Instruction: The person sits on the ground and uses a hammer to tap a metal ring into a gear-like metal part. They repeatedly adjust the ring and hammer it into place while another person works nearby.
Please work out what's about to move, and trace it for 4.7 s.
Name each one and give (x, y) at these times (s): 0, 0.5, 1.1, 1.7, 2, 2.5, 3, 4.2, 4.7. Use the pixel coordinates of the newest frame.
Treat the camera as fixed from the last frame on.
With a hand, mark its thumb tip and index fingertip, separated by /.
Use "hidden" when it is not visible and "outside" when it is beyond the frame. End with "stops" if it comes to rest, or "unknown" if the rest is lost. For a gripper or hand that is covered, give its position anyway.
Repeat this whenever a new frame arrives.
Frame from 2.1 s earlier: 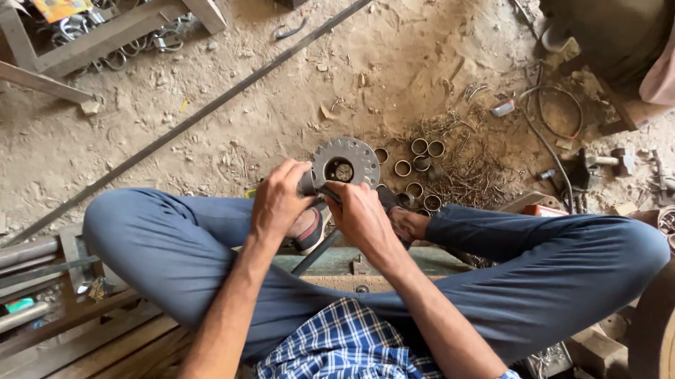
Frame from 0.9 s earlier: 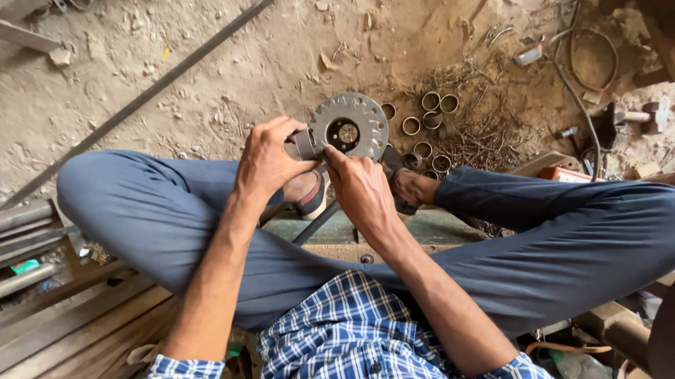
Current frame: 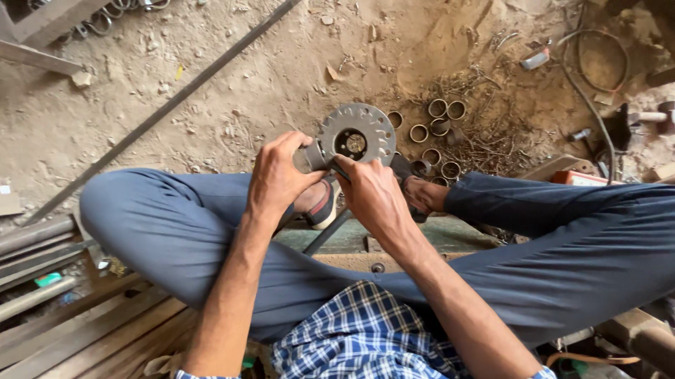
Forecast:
dark steel chisel: (339, 169) (329, 165) (332, 166) (336, 172) (342, 172) (344, 172) (332, 165) (356, 172) (353, 180)
left hand: (323, 172)/(308, 143) (321, 170)/(310, 134) (321, 169)/(307, 140) (324, 170)/(313, 130) (326, 170)/(310, 141) (327, 173)/(311, 143) (328, 175)/(316, 144) (334, 178)/(318, 143) (337, 177)/(319, 146)
right hand: (338, 175)/(335, 158) (333, 176)/(331, 155) (334, 177)/(332, 156) (339, 178)/(333, 168) (339, 177)/(336, 161) (340, 175)/(335, 155) (342, 174)/(337, 146) (352, 179)/(354, 155) (343, 176)/(347, 160)

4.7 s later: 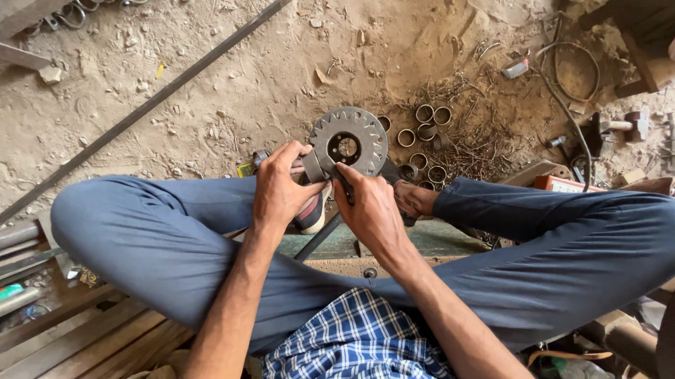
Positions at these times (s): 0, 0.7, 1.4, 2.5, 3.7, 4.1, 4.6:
dark steel chisel: (345, 185) (355, 156) (345, 141) (330, 121) (330, 140) (328, 134) (327, 130)
right hand: (335, 181)/(338, 165) (353, 162)/(353, 141) (335, 155)/(342, 138) (320, 140)/(327, 125) (323, 154)/(335, 136) (323, 150)/(331, 132) (320, 149)/(328, 134)

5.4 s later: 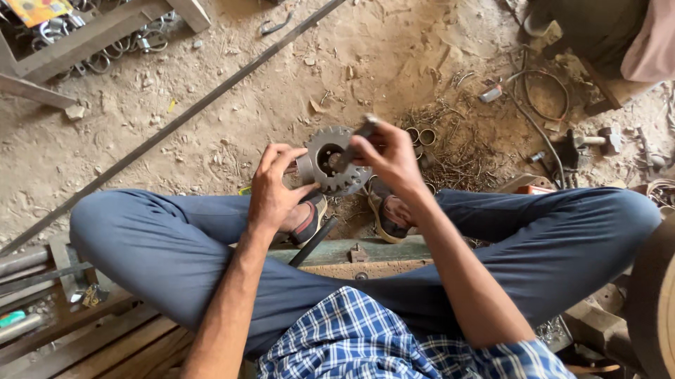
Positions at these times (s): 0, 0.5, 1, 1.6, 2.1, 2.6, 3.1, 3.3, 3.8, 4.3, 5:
wide metal ring: (304, 169) (301, 167) (303, 165) (299, 170) (324, 172) (338, 192) (340, 186) (321, 166) stops
dark steel chisel: (355, 143) (344, 141) (320, 130) (339, 138) (378, 173) (370, 187) (370, 185) (368, 184) (374, 187) stops
left hand: (316, 187)/(304, 151) (317, 181)/(297, 148) (316, 182)/(298, 150) (311, 180)/(298, 148) (337, 191)/(329, 155) (348, 211)/(340, 175) (350, 207)/(341, 167) (342, 183)/(320, 152) (339, 176)/(315, 147) stops
right hand: (355, 140)/(355, 134) (336, 145)/(348, 133) (311, 136)/(325, 126) (321, 135)/(340, 138) (370, 180)/(375, 165) (349, 189)/(352, 182) (354, 181)/(355, 180) (351, 181)/(356, 171) (353, 187)/(364, 157) (353, 187)/(363, 161) (352, 189)/(363, 168)

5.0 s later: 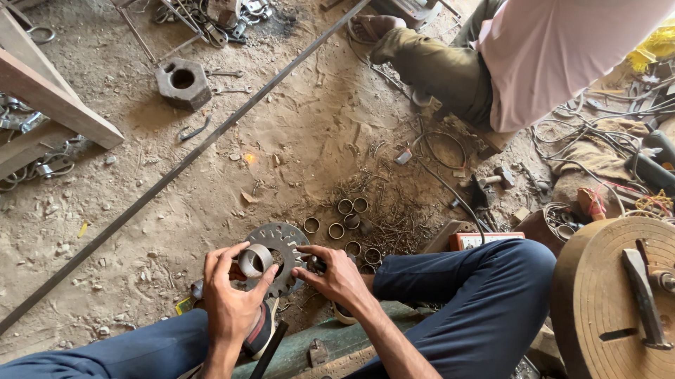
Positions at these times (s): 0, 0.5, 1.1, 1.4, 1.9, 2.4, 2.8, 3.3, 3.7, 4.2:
left hand: (276, 268)/(245, 245) (276, 267)/(245, 245) (275, 265)/(244, 246) (276, 265)/(249, 248) (274, 265)/(248, 252) (271, 270)/(256, 265) stops

